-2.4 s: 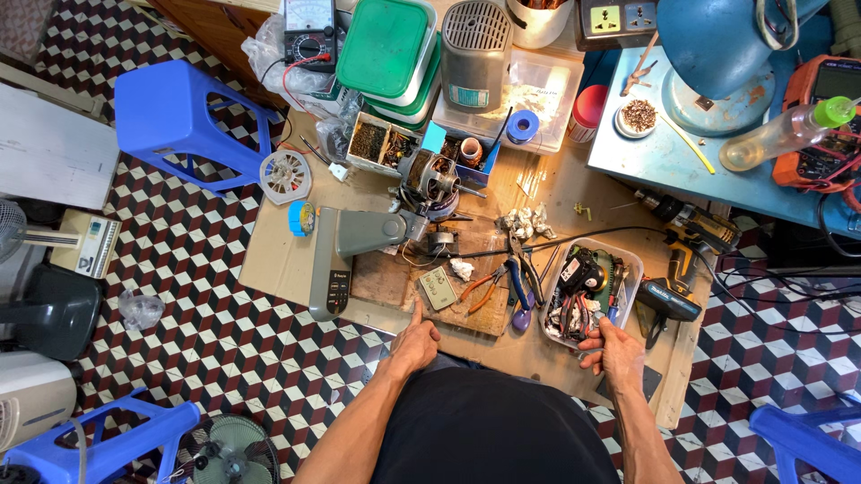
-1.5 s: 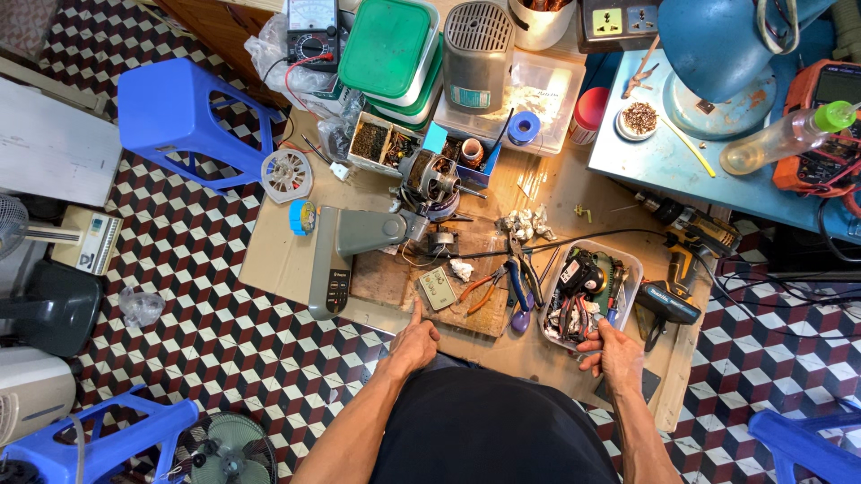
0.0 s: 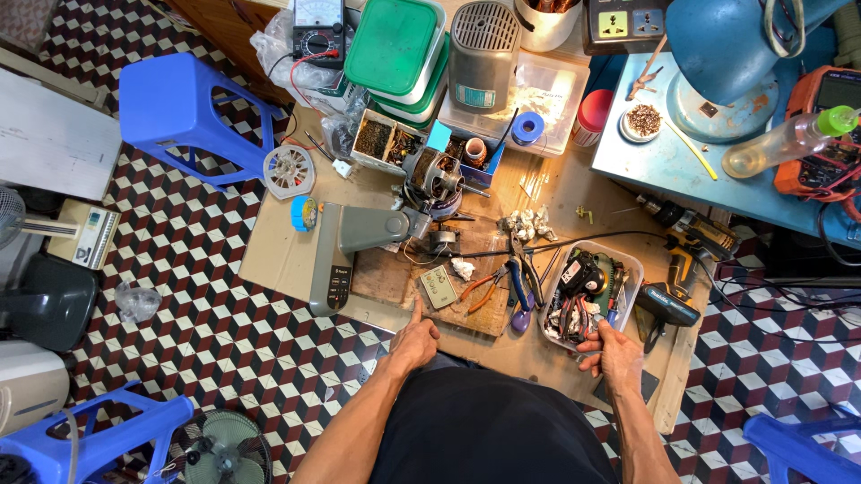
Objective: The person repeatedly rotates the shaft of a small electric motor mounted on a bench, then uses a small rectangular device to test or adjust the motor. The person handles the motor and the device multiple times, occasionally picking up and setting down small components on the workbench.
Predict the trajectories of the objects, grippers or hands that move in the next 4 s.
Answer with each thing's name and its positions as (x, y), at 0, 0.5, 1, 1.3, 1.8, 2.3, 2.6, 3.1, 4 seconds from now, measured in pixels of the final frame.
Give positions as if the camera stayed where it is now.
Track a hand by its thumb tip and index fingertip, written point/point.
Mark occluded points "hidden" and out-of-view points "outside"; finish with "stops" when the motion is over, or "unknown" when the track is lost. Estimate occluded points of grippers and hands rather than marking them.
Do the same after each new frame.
small beige rectangular remote control: (439, 286) (439, 286) (439, 286) (439, 286) (439, 286) (439, 286) (439, 286) (439, 286) (485, 289)
left hand: (429, 341)/(434, 339) (427, 342)/(435, 339) (426, 340)/(435, 338) (427, 339)/(435, 338) (427, 341)/(434, 338) (427, 341)/(434, 338) (425, 342)/(435, 338) (431, 333)/(435, 330) (493, 312)/(480, 271)
right hand: (603, 323)/(591, 336) (603, 322)/(591, 336) (603, 321)/(591, 336) (604, 321)/(591, 335) (604, 321)/(591, 337) (603, 322)/(590, 336) (602, 321)/(590, 336) (604, 320)/(592, 335) (604, 356)/(592, 373)

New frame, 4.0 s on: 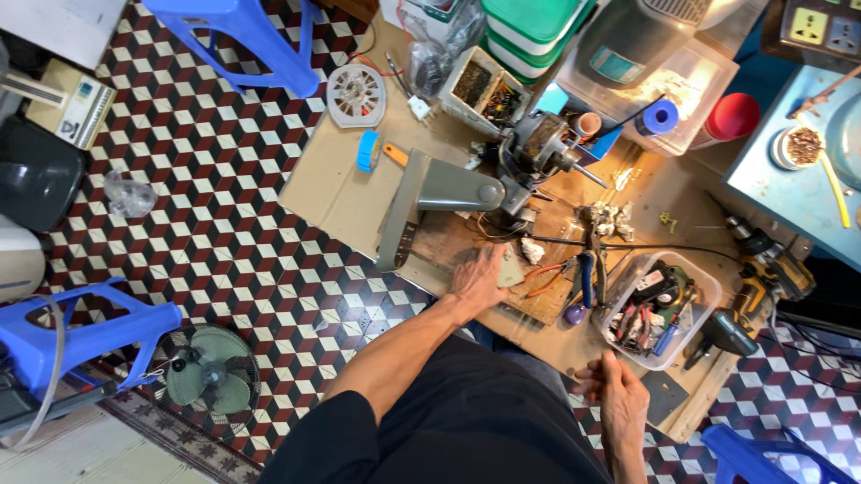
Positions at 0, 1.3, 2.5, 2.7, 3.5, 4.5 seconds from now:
small beige rectangular remote control: (506, 266) (511, 300) (509, 313) (507, 313) (506, 306) (503, 306)
left hand: (506, 290)/(504, 247) (405, 257)/(400, 221) (411, 261)/(413, 222) stops
right hand: (609, 356)/(590, 367) (499, 289)/(495, 290) (497, 306)/(495, 304) (494, 306)/(494, 305) (495, 299)/(494, 297) (493, 301)/(489, 300)

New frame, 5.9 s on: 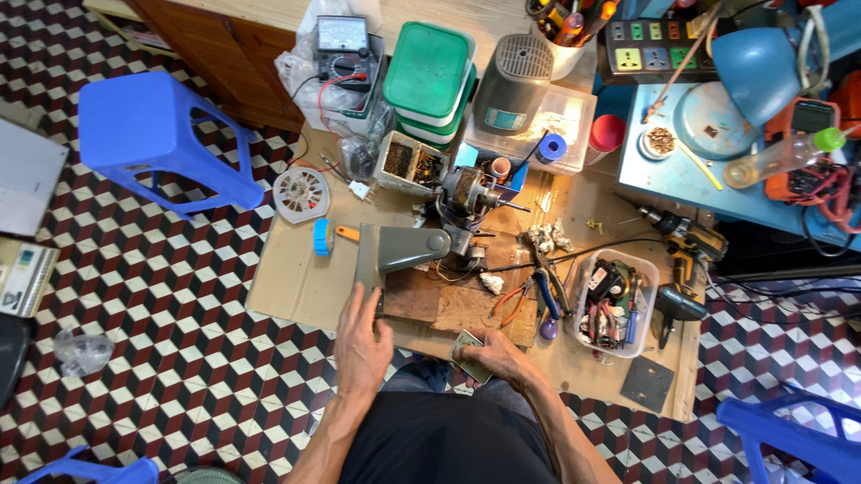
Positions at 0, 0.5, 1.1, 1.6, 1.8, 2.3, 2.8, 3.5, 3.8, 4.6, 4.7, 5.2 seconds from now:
small beige rectangular remote control: (471, 355) (538, 373) (541, 365) (537, 364) (538, 367) (539, 369) (536, 364) (522, 355) (508, 358) (492, 361) (491, 358) (486, 355)
metal shaft of the fan motor: (515, 206) (506, 222) (497, 233) (496, 228) (497, 227) (502, 223) (504, 221) (513, 205) stops
left hand: (384, 320)/(376, 288) (514, 225)/(514, 228) (497, 235)/(500, 242) (490, 232)/(493, 234) (492, 231)/(494, 237) (489, 233)/(495, 230) (491, 234)/(488, 248) (484, 279)/(489, 278) (443, 312)/(441, 308) (438, 363)/(425, 302) stops
right hand: (458, 353)/(453, 350) (525, 363)/(524, 365) (529, 356)/(525, 360) (524, 355)/(522, 359) (525, 357)/(522, 362) (526, 359)/(523, 362) (522, 355)/(521, 361) (509, 348)/(505, 348) (496, 351)/(492, 353) (481, 354)/(477, 353) (479, 351)/(476, 350) (475, 347)/(471, 346)

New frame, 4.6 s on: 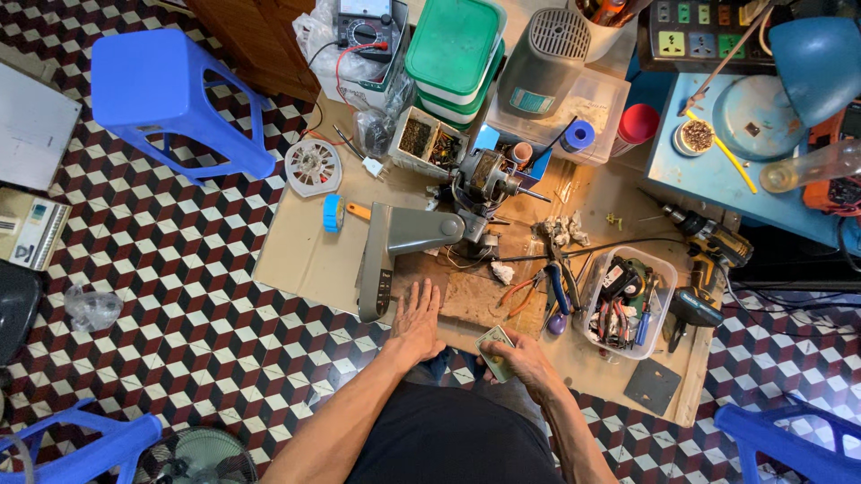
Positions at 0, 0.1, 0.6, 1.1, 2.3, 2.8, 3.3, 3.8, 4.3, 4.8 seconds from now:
small beige rectangular remote control: (498, 352) (496, 349) (492, 345) (490, 342) (489, 342) (490, 342) (490, 342) (487, 343) (485, 344) (479, 343)
right hand: (487, 344)/(483, 343) (485, 341)/(482, 340) (482, 337)/(477, 335) (480, 333)/(476, 333) (478, 335)/(474, 332) (478, 335)/(476, 333) (477, 334)/(474, 333) (476, 334)/(474, 334) (474, 334)/(472, 335) (469, 335)/(465, 335)

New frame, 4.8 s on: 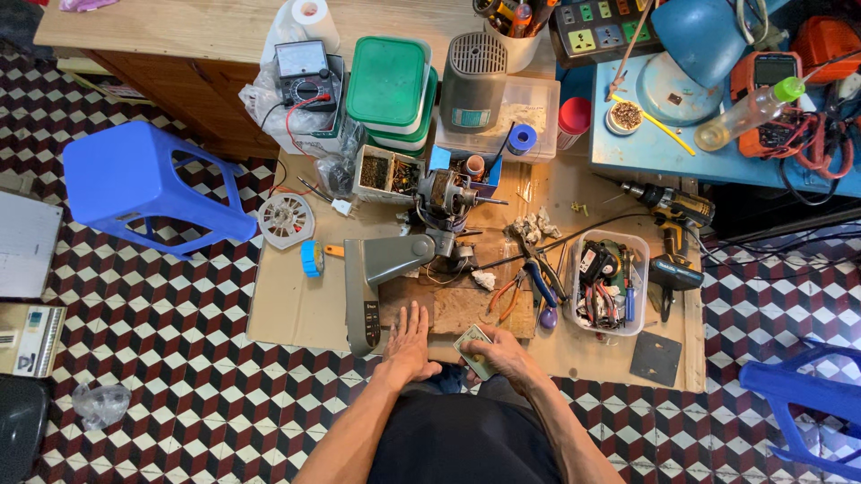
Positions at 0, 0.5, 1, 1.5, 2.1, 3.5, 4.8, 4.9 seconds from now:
small beige rectangular remote control: (476, 351) (477, 352) (478, 354) (478, 354) (488, 345) (479, 328) (465, 346) (464, 345)
right hand: (465, 346)/(462, 346) (464, 347)/(463, 348) (464, 348)/(463, 348) (464, 348)/(464, 348) (475, 340)/(474, 342) (466, 326)/(465, 332) (454, 347)/(448, 348) (455, 346)/(448, 346)

